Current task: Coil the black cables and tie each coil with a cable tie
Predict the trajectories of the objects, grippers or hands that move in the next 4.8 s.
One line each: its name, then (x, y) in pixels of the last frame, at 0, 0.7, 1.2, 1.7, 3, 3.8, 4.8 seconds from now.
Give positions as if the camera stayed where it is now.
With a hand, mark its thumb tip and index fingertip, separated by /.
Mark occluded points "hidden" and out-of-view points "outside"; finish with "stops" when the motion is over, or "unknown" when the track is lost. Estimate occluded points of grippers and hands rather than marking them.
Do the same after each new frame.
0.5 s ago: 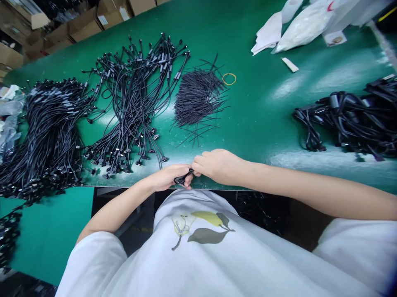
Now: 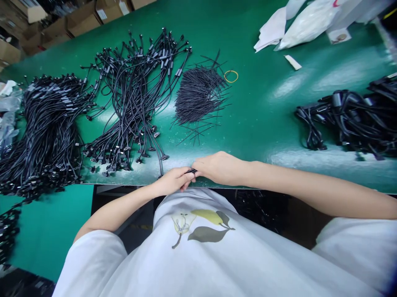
black cable: (191, 172) (186, 154) (179, 145) (182, 144) (186, 142) (181, 167) (194, 167)
black cable tie: hidden hidden (229, 122) (176, 149) (187, 142) (180, 170) hidden
left hand: (197, 174)/(193, 182) (181, 159)/(183, 168) (176, 149)/(181, 146) (177, 155)/(184, 149) (181, 158)/(192, 160) (179, 169)/(191, 161) (193, 169)/(195, 161)
right hand: (198, 173)/(201, 174) (210, 132)/(212, 133) (223, 126)/(222, 127) (182, 161)/(179, 158) (187, 146)/(193, 154) (179, 173)/(188, 179) (199, 169)/(195, 162)

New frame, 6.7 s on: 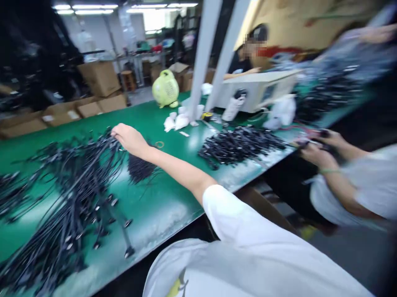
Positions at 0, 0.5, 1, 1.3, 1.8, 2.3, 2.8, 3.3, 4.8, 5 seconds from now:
black cable: (102, 153) (117, 166) (133, 181) (113, 198) (134, 203) (139, 217) (151, 221) (149, 217) (152, 215) (131, 205)
right hand: (113, 136)/(115, 137) (158, 211)/(160, 215) (173, 180)/(168, 177) (165, 201)/(163, 200) (133, 207)/(137, 196) (137, 200)/(140, 208) (142, 198)/(140, 209) (145, 199)/(140, 204) (153, 210)/(155, 209) (152, 167)/(152, 168)

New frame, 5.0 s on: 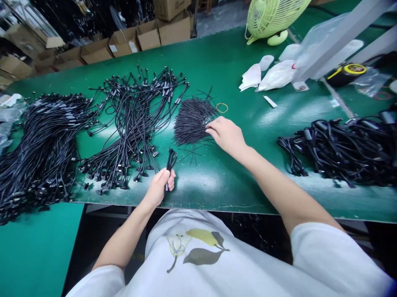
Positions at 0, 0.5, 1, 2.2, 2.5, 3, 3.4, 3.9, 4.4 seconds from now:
black cable: (170, 167) (172, 171) (176, 177) (177, 190) (172, 175) (172, 192) (181, 174) (178, 184) (188, 176)
black cable tie: hidden hidden (189, 163) (176, 173) (173, 176) (175, 180) (177, 183) (179, 188) hidden
left hand: (173, 172)/(175, 178) (174, 175)/(177, 175) (178, 183)/(184, 171) (180, 181)/(182, 181) (175, 177)/(176, 169) (177, 180)/(183, 181) (185, 194)/(199, 202) (180, 191)/(188, 182) (187, 189)/(185, 185)
right hand: (204, 135)/(202, 136) (207, 134)/(208, 134) (195, 161)/(194, 164) (177, 182)/(180, 178) (177, 175)/(181, 182) (176, 192)/(181, 198) (184, 172)/(188, 181) (180, 188)/(185, 197) (179, 199)/(173, 184)

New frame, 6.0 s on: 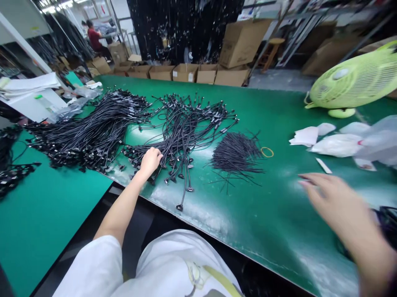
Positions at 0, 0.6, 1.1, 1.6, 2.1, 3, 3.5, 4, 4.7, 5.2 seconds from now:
black cable: hidden (156, 148) (158, 119) (210, 180) (202, 193) (211, 194) (219, 218) (225, 210) (218, 204) (218, 191)
left hand: (161, 154)/(161, 155) (123, 183)/(132, 180) (69, 178)/(79, 179) (195, 193)/(200, 198) (194, 175)/(198, 174) (215, 203)/(209, 210) (222, 208)/(222, 219) (226, 209)/(226, 219) (215, 205)/(211, 213) (218, 193)/(219, 191)

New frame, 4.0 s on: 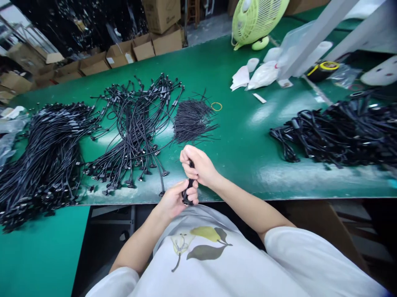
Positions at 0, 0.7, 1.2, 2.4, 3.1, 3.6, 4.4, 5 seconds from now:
black cable: (189, 181) (189, 177) (181, 168) (179, 192) (184, 162) (180, 168) (188, 172) (226, 149)
black cable tie: hidden hidden (196, 153) hidden (184, 162) (180, 174) hidden hidden
left hand: (191, 180)/(196, 188) (186, 180)/(187, 188) (180, 169)/(184, 166) (188, 178)/(185, 184) (180, 175)/(188, 175) (178, 176)/(186, 178) (184, 181)/(185, 173) (179, 164)/(176, 147)
right hand: (186, 149)/(187, 159) (201, 152)/(199, 156) (198, 157)/(199, 160) (187, 180)/(191, 179) (185, 162)/(187, 171) (181, 171)/(187, 178) (195, 175)/(190, 174) (240, 152)/(240, 151)

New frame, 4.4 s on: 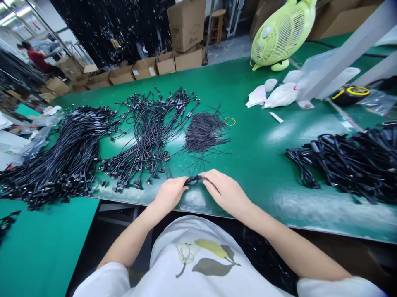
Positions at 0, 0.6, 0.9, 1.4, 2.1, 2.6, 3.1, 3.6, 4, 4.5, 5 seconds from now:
black cable: (194, 180) (235, 162) outside hidden hidden hidden hidden hidden hidden hidden hidden
black cable: hidden hidden hidden (165, 156) (189, 171) (162, 150) (185, 176) (188, 179) (195, 192) stops
left hand: (189, 188)/(191, 180) (186, 170)/(185, 154) (158, 161)/(159, 160) (160, 175)/(164, 173) (183, 187)/(189, 185) (128, 159)/(133, 153) (179, 174)/(184, 178) (188, 184)/(190, 190) (196, 189)/(200, 197) (194, 189)/(190, 198) (197, 192)/(194, 200)
right hand: (200, 183)/(195, 181) (249, 167)/(250, 166) outside (173, 136)/(171, 134) (202, 186)/(206, 186) (220, 166)/(213, 162) (190, 164)/(192, 158) (190, 166)/(188, 167) (191, 161)/(189, 164) (195, 191)/(191, 187) (199, 191)/(202, 191)

